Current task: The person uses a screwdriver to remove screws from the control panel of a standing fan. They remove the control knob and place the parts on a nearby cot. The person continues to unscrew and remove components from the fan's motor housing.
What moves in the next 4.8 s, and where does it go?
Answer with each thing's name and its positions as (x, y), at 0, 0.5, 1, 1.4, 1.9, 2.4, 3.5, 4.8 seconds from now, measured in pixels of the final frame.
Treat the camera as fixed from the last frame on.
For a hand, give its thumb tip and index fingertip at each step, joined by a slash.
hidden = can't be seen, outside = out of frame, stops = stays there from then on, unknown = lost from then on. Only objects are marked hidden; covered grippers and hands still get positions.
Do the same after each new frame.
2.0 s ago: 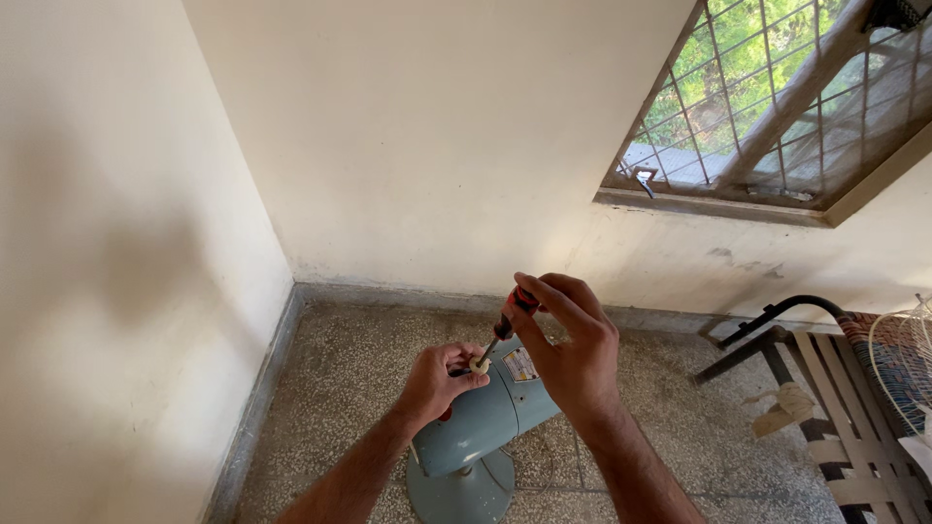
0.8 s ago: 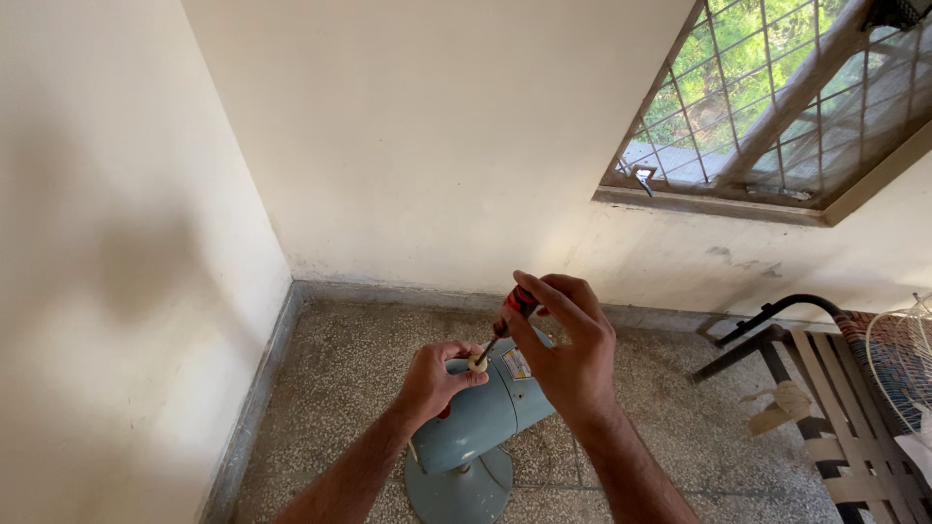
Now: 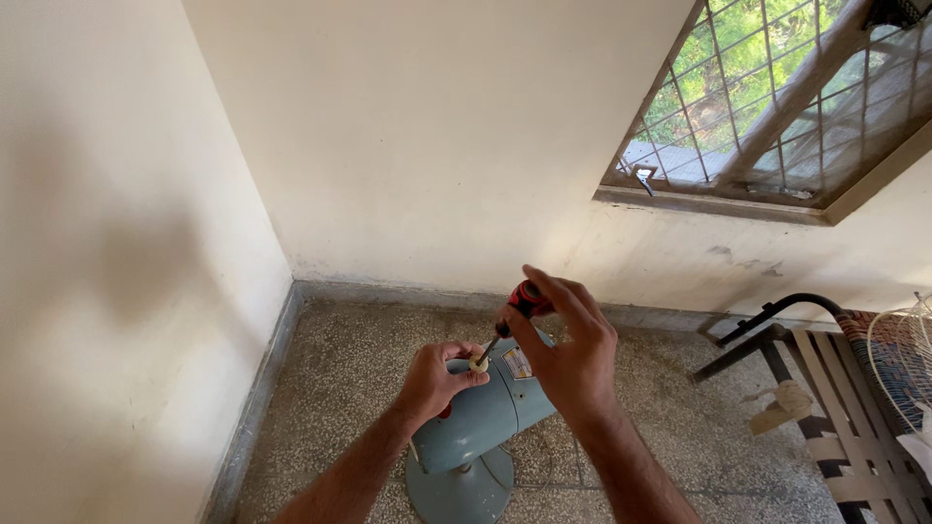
red and black screwdriver: (513, 316) (518, 318) (550, 313) (572, 314) (586, 316) (642, 337) outside outside
small cream plastic knob: (479, 365) (479, 363) (482, 361) (480, 360) (483, 354) (513, 362) (797, 475) outside
left hand: (486, 380)/(481, 356) (488, 381)/(482, 355) (489, 378)/(486, 350) (485, 376)/(484, 349) (488, 370)/(482, 349) (517, 371)/(515, 356) (806, 461)/(827, 467) outside
right hand: (510, 314)/(528, 268) (514, 319)/(535, 266) (561, 300)/(593, 264) (601, 294)/(637, 265) (621, 296)/(654, 276) (695, 318)/(722, 314) outside outside

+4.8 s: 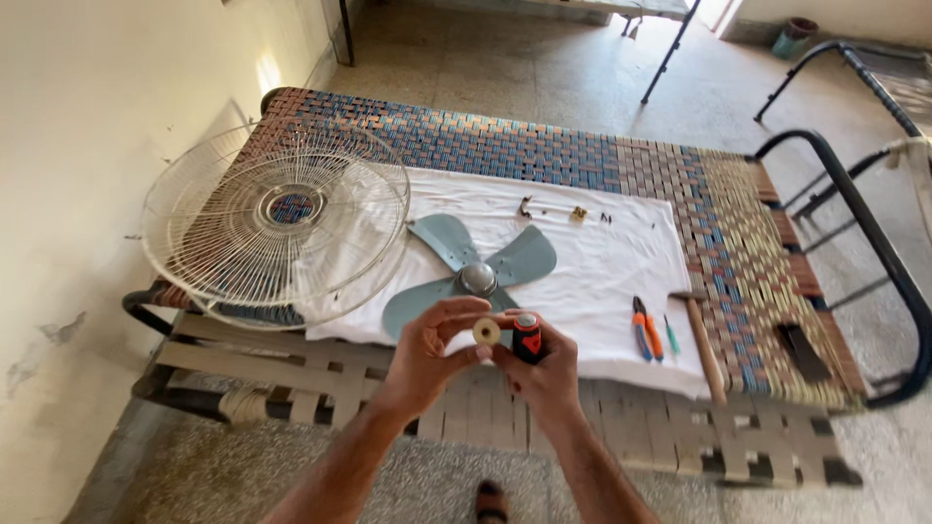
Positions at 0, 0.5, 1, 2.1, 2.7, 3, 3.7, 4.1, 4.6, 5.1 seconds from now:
red and black screwdriver: (526, 346) (550, 244) (538, 220) (528, 228) (543, 187) (510, 174) (215, 490) outside hidden hidden
small cream plastic knob: (486, 332) (537, 223) (527, 203) (511, 207) (504, 201) (504, 201) hidden hidden hidden hidden
left hand: (490, 354)/(486, 305) (516, 219)/(510, 202) (528, 203)/(529, 191) (472, 199)/(471, 204) (417, 178)/(413, 179) (342, 207)/(333, 205) outside unknown
right hand: (490, 349)/(500, 322) (528, 231)/(538, 224) (523, 212)/(526, 206) (512, 211)/(521, 215) (535, 165)/(531, 172) (496, 154)/(489, 162) (157, 515)/(156, 521) outside unknown

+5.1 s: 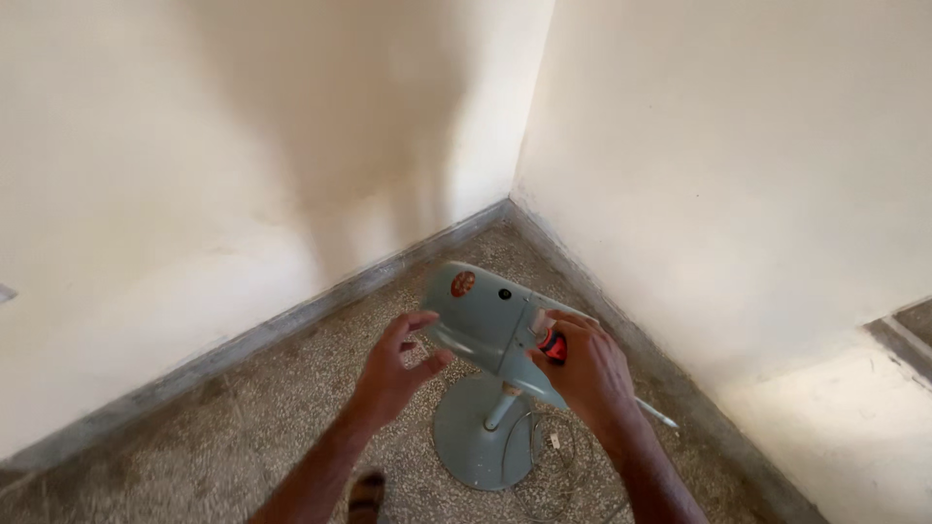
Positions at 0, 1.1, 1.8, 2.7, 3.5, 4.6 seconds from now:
red and black screwdriver: (561, 351) (593, 310) (562, 313) (590, 367) (514, 377) outside
blue-grey pedestal fan body: (502, 329) (528, 303) (505, 305) (529, 327) (500, 320) (487, 327)
left hand: (450, 356)/(433, 321) (525, 291)/(534, 270) (514, 296)/(544, 293) (530, 315)/(539, 287) (486, 300)/(505, 277) outside
right hand: (529, 357)/(547, 342) (560, 320)/(573, 294) (535, 325)/(552, 330) (568, 349)/(580, 360) (499, 361)/(514, 359) outside

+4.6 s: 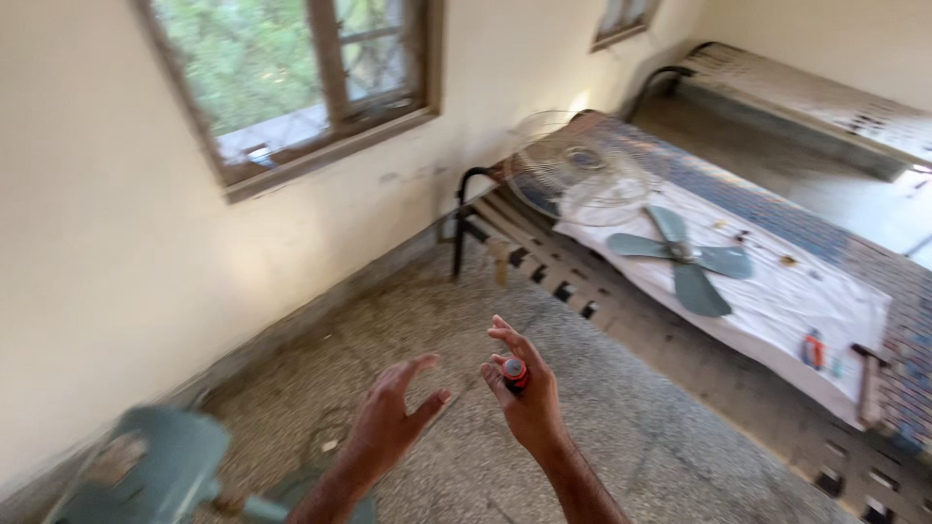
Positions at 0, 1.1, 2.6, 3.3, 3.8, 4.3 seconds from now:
red and black screwdriver: (514, 377) (762, 276) (811, 313) (755, 327) (752, 341) (752, 341)
left hand: (450, 394)/(433, 357) (745, 247)/(745, 244) (765, 244)/(759, 236) (740, 268)/(735, 252) (778, 243)/(770, 221) outside
right hand: (486, 365)/(491, 332) (767, 315)/(771, 311) (807, 333)/(804, 335) (748, 342)/(751, 342) (867, 321)/(887, 325) outside

